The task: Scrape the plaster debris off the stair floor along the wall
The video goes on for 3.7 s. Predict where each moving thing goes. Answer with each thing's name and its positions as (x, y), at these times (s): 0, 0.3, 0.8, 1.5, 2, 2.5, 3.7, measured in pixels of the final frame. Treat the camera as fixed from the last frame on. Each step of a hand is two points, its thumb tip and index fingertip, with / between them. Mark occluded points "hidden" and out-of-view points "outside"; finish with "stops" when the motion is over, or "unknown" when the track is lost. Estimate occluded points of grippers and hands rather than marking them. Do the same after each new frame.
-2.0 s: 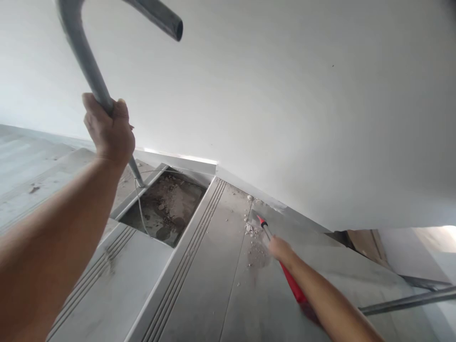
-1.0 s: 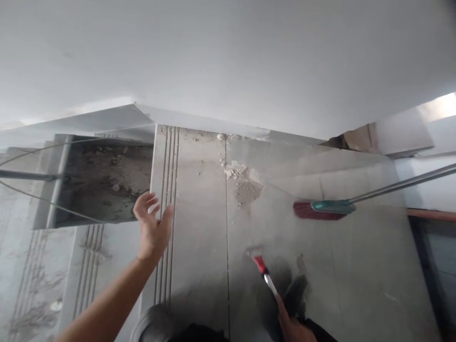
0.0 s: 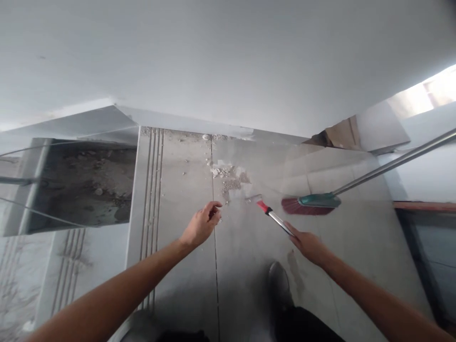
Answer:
red-handled floor scraper: (294, 238) (316, 272) (308, 248) (291, 214) (293, 206) (295, 216) (289, 242)
left hand: (220, 213)/(222, 209) (208, 227)/(208, 226) (251, 254)/(252, 250) (255, 265)/(259, 260) (261, 265)/(264, 260) (265, 262)/(269, 256) (277, 222)/(284, 234)
right hand: (292, 236)/(286, 222) (320, 273)/(308, 261) (309, 251)/(297, 240) (291, 217)/(283, 208) (285, 209)/(278, 200) (283, 205)/(277, 196) (295, 238)/(283, 231)

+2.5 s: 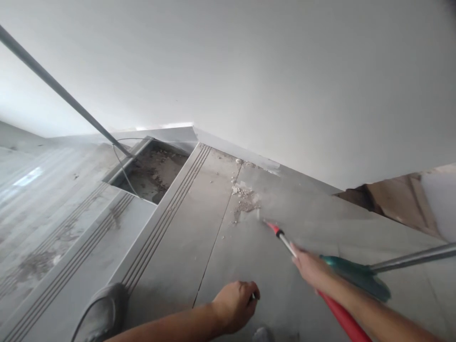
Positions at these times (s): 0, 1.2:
red-handled floor scraper: (306, 268) (291, 296)
left hand: (252, 299)/(259, 298) (282, 263)/(287, 284)
right hand: (294, 247)/(291, 236) (297, 289)/(286, 278)

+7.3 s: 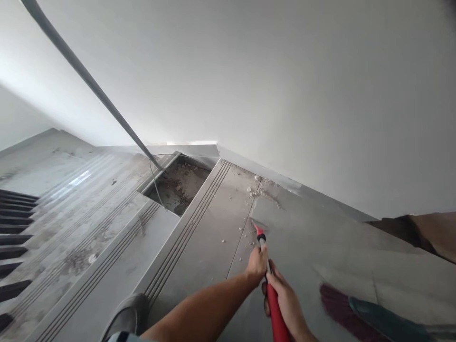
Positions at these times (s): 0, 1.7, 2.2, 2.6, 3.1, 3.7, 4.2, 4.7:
red-handled floor scraper: (269, 278) (272, 265) (270, 254) (269, 257) (271, 256) (269, 254) (270, 258) (273, 251)
right hand: (268, 261)/(267, 251) (267, 243)/(266, 255) (264, 242)/(263, 250) (271, 250)/(268, 265) (270, 247)/(267, 258) (269, 244)/(266, 255) (269, 239)/(266, 253) (272, 248)/(268, 259)

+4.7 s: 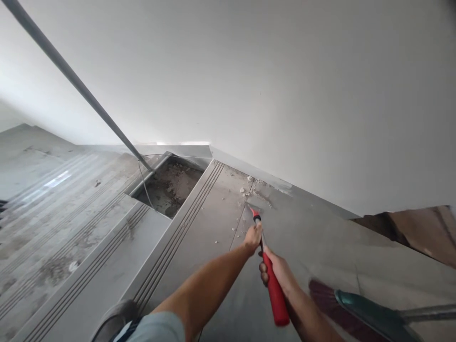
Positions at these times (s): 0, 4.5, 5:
red-handled floor scraper: (266, 256) (304, 314) (314, 280)
left hand: (261, 229)/(263, 240) (280, 269)/(282, 282) (295, 249)/(296, 257)
right hand: (265, 252)/(260, 263) (303, 311)/(307, 329) unknown

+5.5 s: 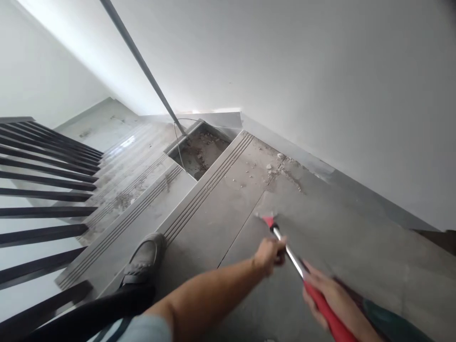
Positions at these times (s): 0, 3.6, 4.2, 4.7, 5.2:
red-handled floor scraper: (303, 275) outside (268, 285) (272, 302) (284, 256)
left hand: (287, 237)/(282, 247) (280, 320)/(272, 313) (262, 274)/(260, 271) (265, 261)/(260, 260) (271, 247)/(269, 245)

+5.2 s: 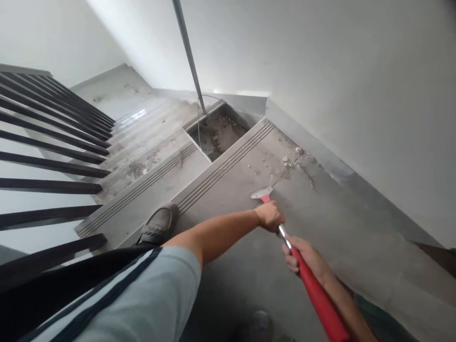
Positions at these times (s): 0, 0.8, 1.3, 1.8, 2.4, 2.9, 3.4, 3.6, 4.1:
red-handled floor scraper: (291, 249) (298, 271) (293, 261) (287, 291) (262, 304) (264, 277) (249, 320) (235, 298) (222, 271)
left hand: (278, 239)/(276, 236) (288, 244)/(282, 241) (285, 249)/(280, 247) (279, 275)/(274, 272) (259, 281)/(253, 277) (263, 260)/(257, 253) (243, 309)/(238, 303) (232, 275)/(231, 269) (228, 241)/(227, 239)
right hand: (284, 248)/(285, 262) (292, 254)/(296, 268) (290, 261)/(295, 278) (279, 291)/(284, 309) (253, 295)/(259, 315) (257, 263)/(258, 286) (242, 322)/outside (231, 280)/(232, 300) (222, 248)/(219, 257)

